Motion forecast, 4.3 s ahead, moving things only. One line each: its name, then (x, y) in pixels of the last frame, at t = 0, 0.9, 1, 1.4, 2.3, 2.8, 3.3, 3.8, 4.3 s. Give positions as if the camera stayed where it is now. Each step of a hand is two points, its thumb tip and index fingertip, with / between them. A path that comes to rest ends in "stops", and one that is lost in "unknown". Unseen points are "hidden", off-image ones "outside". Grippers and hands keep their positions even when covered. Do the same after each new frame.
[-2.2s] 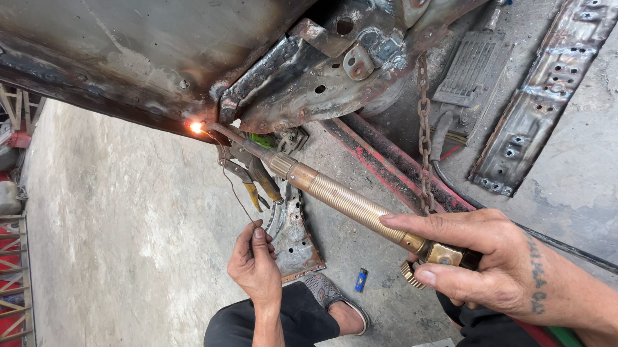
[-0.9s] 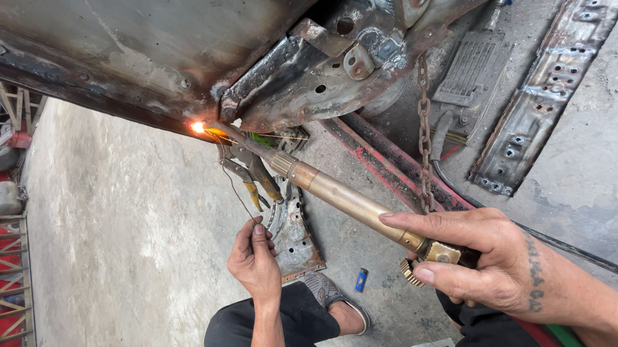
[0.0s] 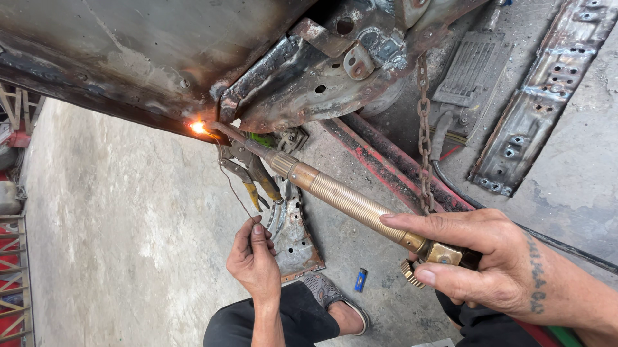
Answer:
thin bent filler wire: (236, 195) (235, 194) (234, 194) (234, 194) (237, 194) (276, 218) (309, 226) (313, 229) (315, 229)
left hand: (258, 227)/(260, 218) (258, 226)/(259, 218) (258, 226)/(259, 217) (258, 225)/(259, 216) (263, 226)/(264, 217) (287, 232)/(289, 226) (310, 242)/(313, 236) (314, 244)/(315, 237) (315, 246)/(317, 238)

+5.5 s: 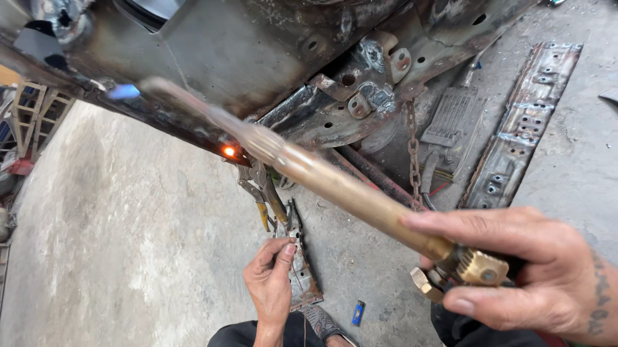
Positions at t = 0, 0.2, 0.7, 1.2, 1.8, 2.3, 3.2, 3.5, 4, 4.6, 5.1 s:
brass gas welding torch: (328, 181) (274, 144) (285, 138) (314, 117) (335, 132) (327, 137) (333, 136) (332, 138) stops
thin bent filler wire: (289, 231) (272, 226) (243, 211) (246, 230) (258, 225) (244, 217) stops
left hand: (291, 248)/(292, 244) (275, 241)/(277, 236) (253, 228)/(254, 223) (254, 247)/(257, 241) (266, 242)/(267, 237) (253, 231)/(253, 226) (248, 230)/(249, 225) stops
right hand: (456, 297)/(419, 217) (432, 279)/(387, 190) (400, 240)/(338, 156) (433, 219)/(374, 136) (441, 193)/(388, 143) (426, 195)/(369, 146) (431, 196)/(374, 149) (430, 198)/(374, 150) (422, 202)/(369, 148) (431, 199)/(376, 150) (429, 202)/(376, 152)

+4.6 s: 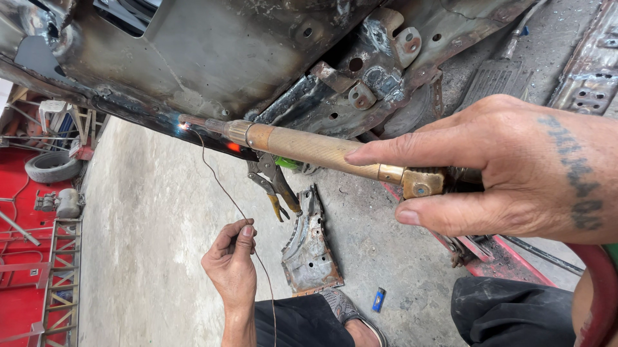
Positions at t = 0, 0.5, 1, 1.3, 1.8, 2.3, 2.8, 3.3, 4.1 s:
right hand: (417, 216)/(358, 158) (415, 220)/(359, 159) (410, 221)/(353, 158) (404, 221)/(350, 157) (407, 221)/(350, 157) (401, 223)/(347, 158) (403, 222)/(349, 158) (403, 223)/(350, 159) (410, 223)/(354, 159)

